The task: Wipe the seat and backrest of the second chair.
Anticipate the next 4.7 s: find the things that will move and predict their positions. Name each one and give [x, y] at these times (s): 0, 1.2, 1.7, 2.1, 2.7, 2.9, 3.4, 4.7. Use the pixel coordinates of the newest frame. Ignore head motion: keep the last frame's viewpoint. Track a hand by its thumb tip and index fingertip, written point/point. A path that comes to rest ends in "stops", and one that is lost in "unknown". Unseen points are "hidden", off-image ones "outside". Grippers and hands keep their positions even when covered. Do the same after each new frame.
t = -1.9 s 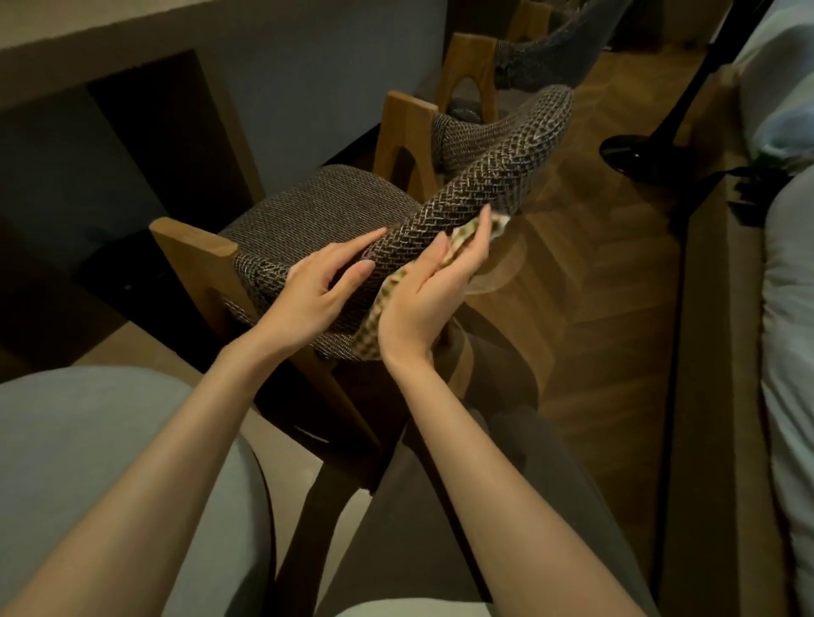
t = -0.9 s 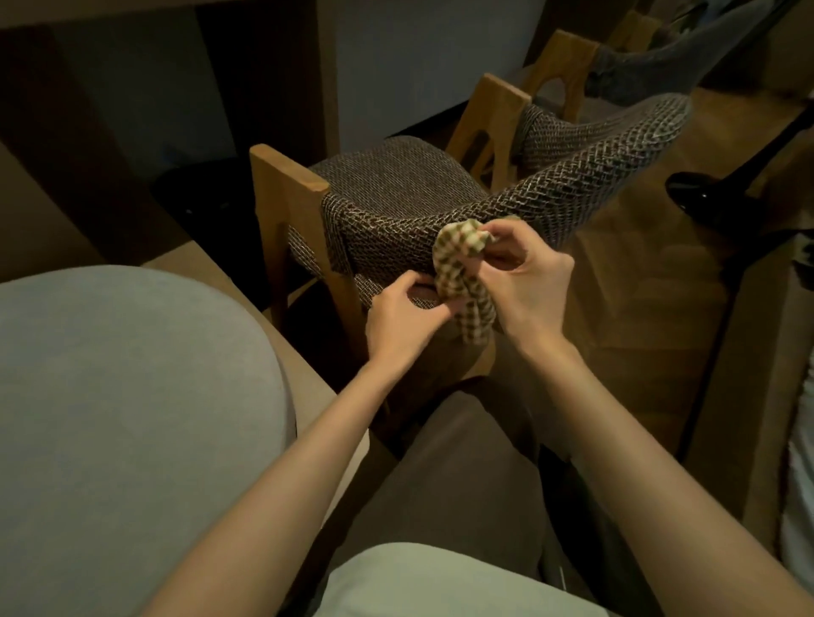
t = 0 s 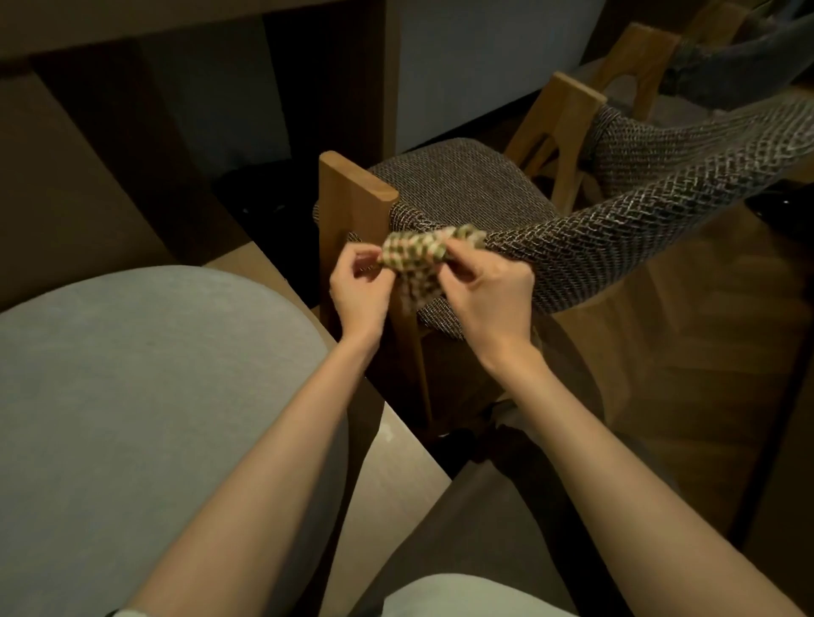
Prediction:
checkered cloth: [420, 257] [431, 211] [471, 212] [486, 188] [469, 204] [476, 193] [498, 171] [509, 208]
left hand: [392, 265]/[384, 257] [388, 200]/[404, 169] [428, 206]/[451, 173] [444, 177]/[459, 156] [429, 194]/[442, 174] [438, 185]/[452, 166] [468, 163]/[477, 149] [521, 209]/[529, 178]
right hand: [443, 265]/[448, 236] [452, 270]/[487, 160] [505, 275]/[559, 238] [515, 248]/[573, 224] [495, 261]/[545, 233] [504, 244]/[549, 216] [510, 189]/[546, 199] [572, 150]/[579, 153]

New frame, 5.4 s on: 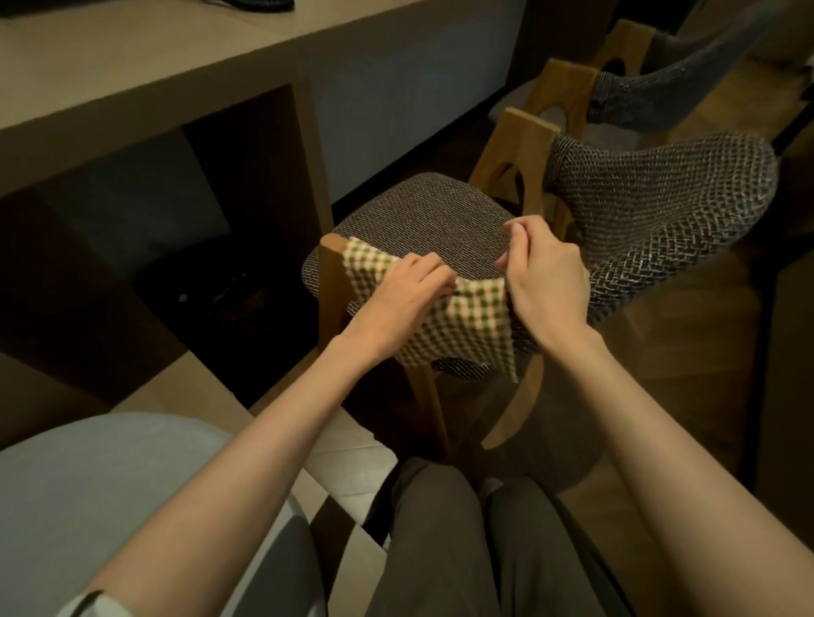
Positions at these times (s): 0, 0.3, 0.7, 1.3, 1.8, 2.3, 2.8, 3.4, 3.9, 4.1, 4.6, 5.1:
checkered cloth: [448, 313] [370, 282] [353, 265] [348, 306] [344, 310] [361, 314] [336, 350] [345, 352] [336, 342] [328, 356] [337, 345] [382, 372]
left hand: [440, 285]/[449, 285] [346, 257]/[357, 237] [330, 253]/[324, 230] [335, 308]/[317, 278] [351, 306]/[317, 275] [348, 316]/[319, 304] [337, 342]/[330, 333] [354, 349]/[316, 305] [341, 338]/[329, 320] [333, 361]/[323, 344] [336, 347]/[318, 325] [390, 356]/[371, 343]
right hand: [517, 222]/[509, 222] [447, 272]/[453, 285] [378, 266]/[383, 249] [357, 253]/[367, 243] [386, 351]/[360, 325] [361, 358]/[359, 348] [362, 358]/[357, 353] [364, 361]/[359, 355] [363, 362]/[361, 351] [365, 365]/[362, 353] [365, 365]/[356, 355] [395, 393]/[397, 368]

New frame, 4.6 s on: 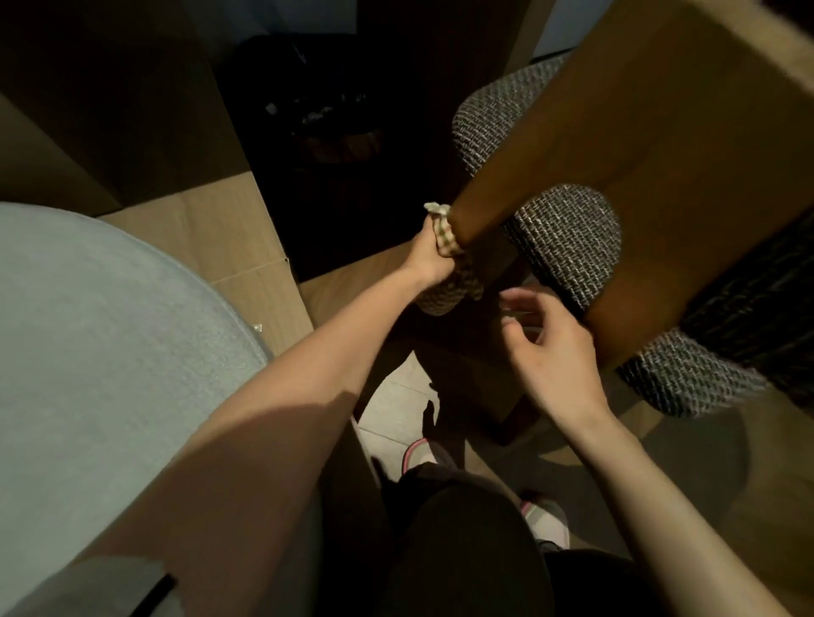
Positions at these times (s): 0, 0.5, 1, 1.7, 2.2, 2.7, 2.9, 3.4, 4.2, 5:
checkered cloth: [450, 257] [570, 352] [613, 354] [599, 352] [567, 382] [567, 395] [559, 385] [558, 391] [515, 429] [571, 383]
left hand: [450, 261]/[435, 218] [610, 333]/[560, 287] [603, 373]/[554, 289] [571, 345]/[557, 326] [545, 382]/[546, 367] [561, 378]/[558, 379] [549, 374]/[550, 380] [546, 380]/[542, 383] [522, 424]/[513, 404] [562, 369]/[562, 358]
right hand: [506, 313]/[498, 290] [588, 408]/[607, 361] [702, 393]/[705, 375] [618, 372]/[628, 368] [589, 395]/[600, 387] [593, 402]/[606, 391] [573, 391]/[583, 376] [582, 393]/[577, 390] [521, 426]/[528, 413] [590, 396]/[587, 391]

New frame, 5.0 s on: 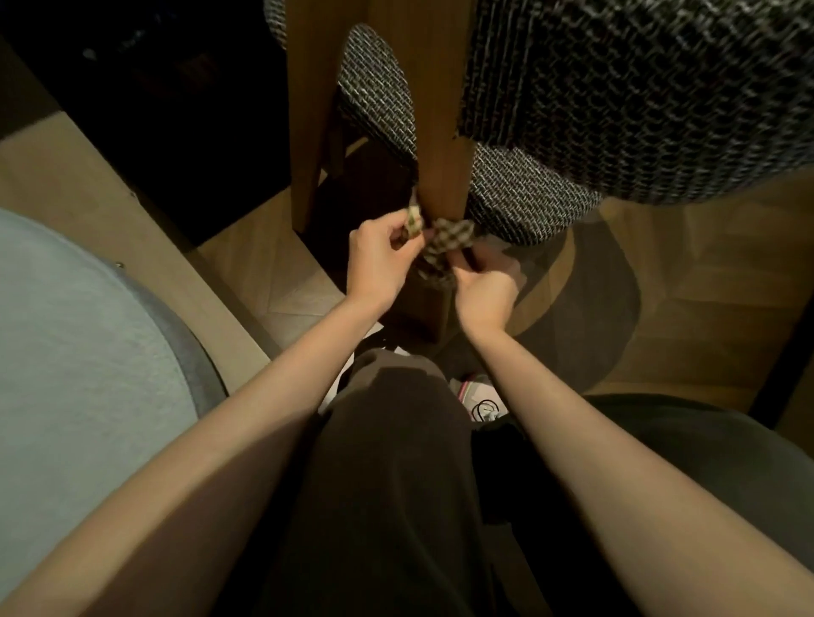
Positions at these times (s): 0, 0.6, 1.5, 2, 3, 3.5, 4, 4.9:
checkered cloth: [440, 242] [432, 311] [439, 256] [444, 175] outside hidden hidden outside
woven fabric chair with wooden arms: [528, 108] [528, 108] [528, 108] [528, 108] [528, 108] [528, 108] [528, 108] outside
left hand: [426, 229]/[427, 222] [426, 306]/[420, 300] [430, 245]/[428, 233] [447, 132]/[452, 129] outside unknown
right hand: [458, 247]/[457, 246] [441, 304]/[445, 299] [456, 242]/[453, 240] [482, 192]/[468, 171] outside unknown

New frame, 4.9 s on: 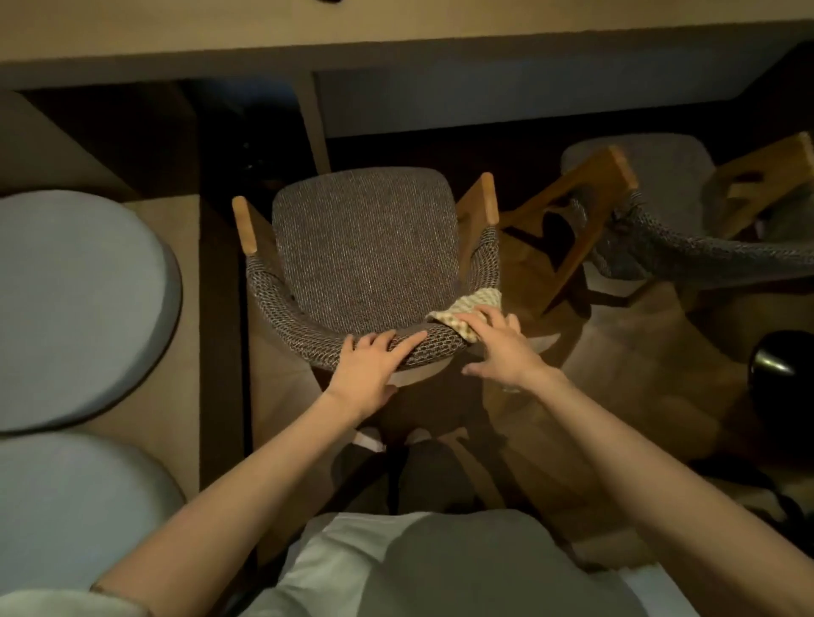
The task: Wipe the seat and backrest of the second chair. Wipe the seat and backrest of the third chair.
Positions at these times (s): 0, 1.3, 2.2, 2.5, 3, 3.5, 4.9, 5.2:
checkered cloth: [468, 310] [373, 391] [350, 408] [337, 412] [345, 425] [610, 411] [807, 306] [798, 311]
woven fabric chair with wooden arms: [371, 274] [316, 319] [304, 329] [296, 333] [294, 331] [267, 302] stops
woven fabric chair with wooden arms: [674, 216] [674, 216] [674, 216] [674, 216] [674, 216] [674, 216] [702, 208] [698, 220]
left hand: [399, 388]/[422, 328] [220, 436]/[237, 420] [230, 468]/[228, 427] [218, 475]/[218, 431] [272, 486]/[268, 435] [548, 387]/[549, 344] [747, 267]/[745, 240] [749, 277]/[742, 257]
right hand: [464, 370]/[454, 316] [359, 413]/[320, 391] [291, 473]/[293, 425] [278, 475]/[282, 431] [313, 466]/[318, 433] [596, 370]/[598, 339] [811, 273]/[799, 245] [810, 289]/[799, 262]

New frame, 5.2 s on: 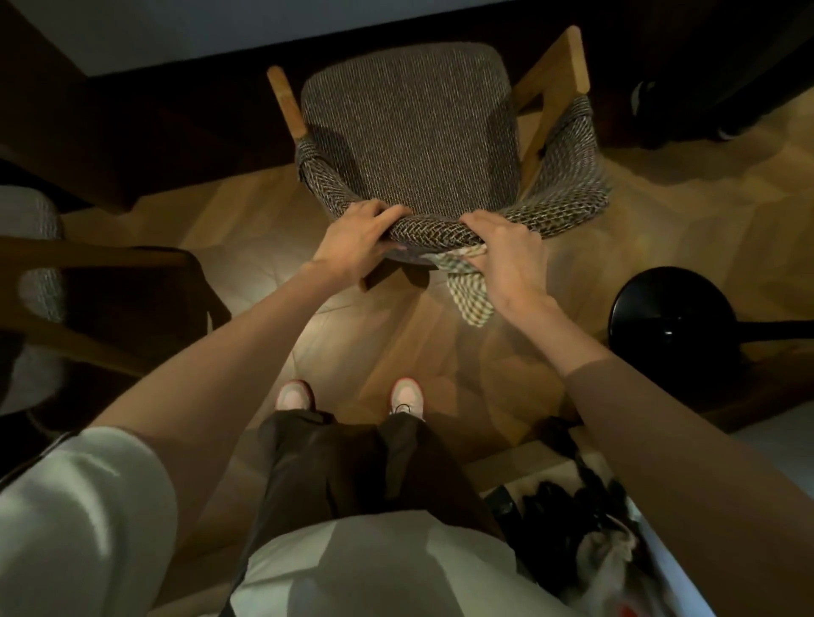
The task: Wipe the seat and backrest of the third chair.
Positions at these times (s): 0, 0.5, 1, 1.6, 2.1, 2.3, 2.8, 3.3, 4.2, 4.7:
checkered cloth: [466, 282] [474, 434] [420, 491] [232, 310] [288, 94] [320, 51] [359, 37] [393, 174] [433, 233] [430, 230]
woven fabric chair with wooden arms: [432, 153] [422, 257] [418, 274] [448, 275] stops
left hand: [402, 239]/[404, 209] [384, 377]/[406, 348] [358, 418]/[379, 376] [208, 266]/[213, 262] [302, 38]/[300, 35] [341, 9]/[340, 7] [395, 9]/[398, 10] [445, 144]/[448, 147] [480, 224]/[489, 224] [473, 231]/[487, 237]
right hand: [480, 249]/[461, 211] [478, 404]/[465, 362] [402, 443]/[422, 418] [240, 241]/[258, 239] [303, 90]/[320, 100] [336, 64]/[350, 80] [356, 54]/[363, 84] [430, 191]/[424, 202] [468, 255]/[466, 261] [467, 262]/[468, 265]

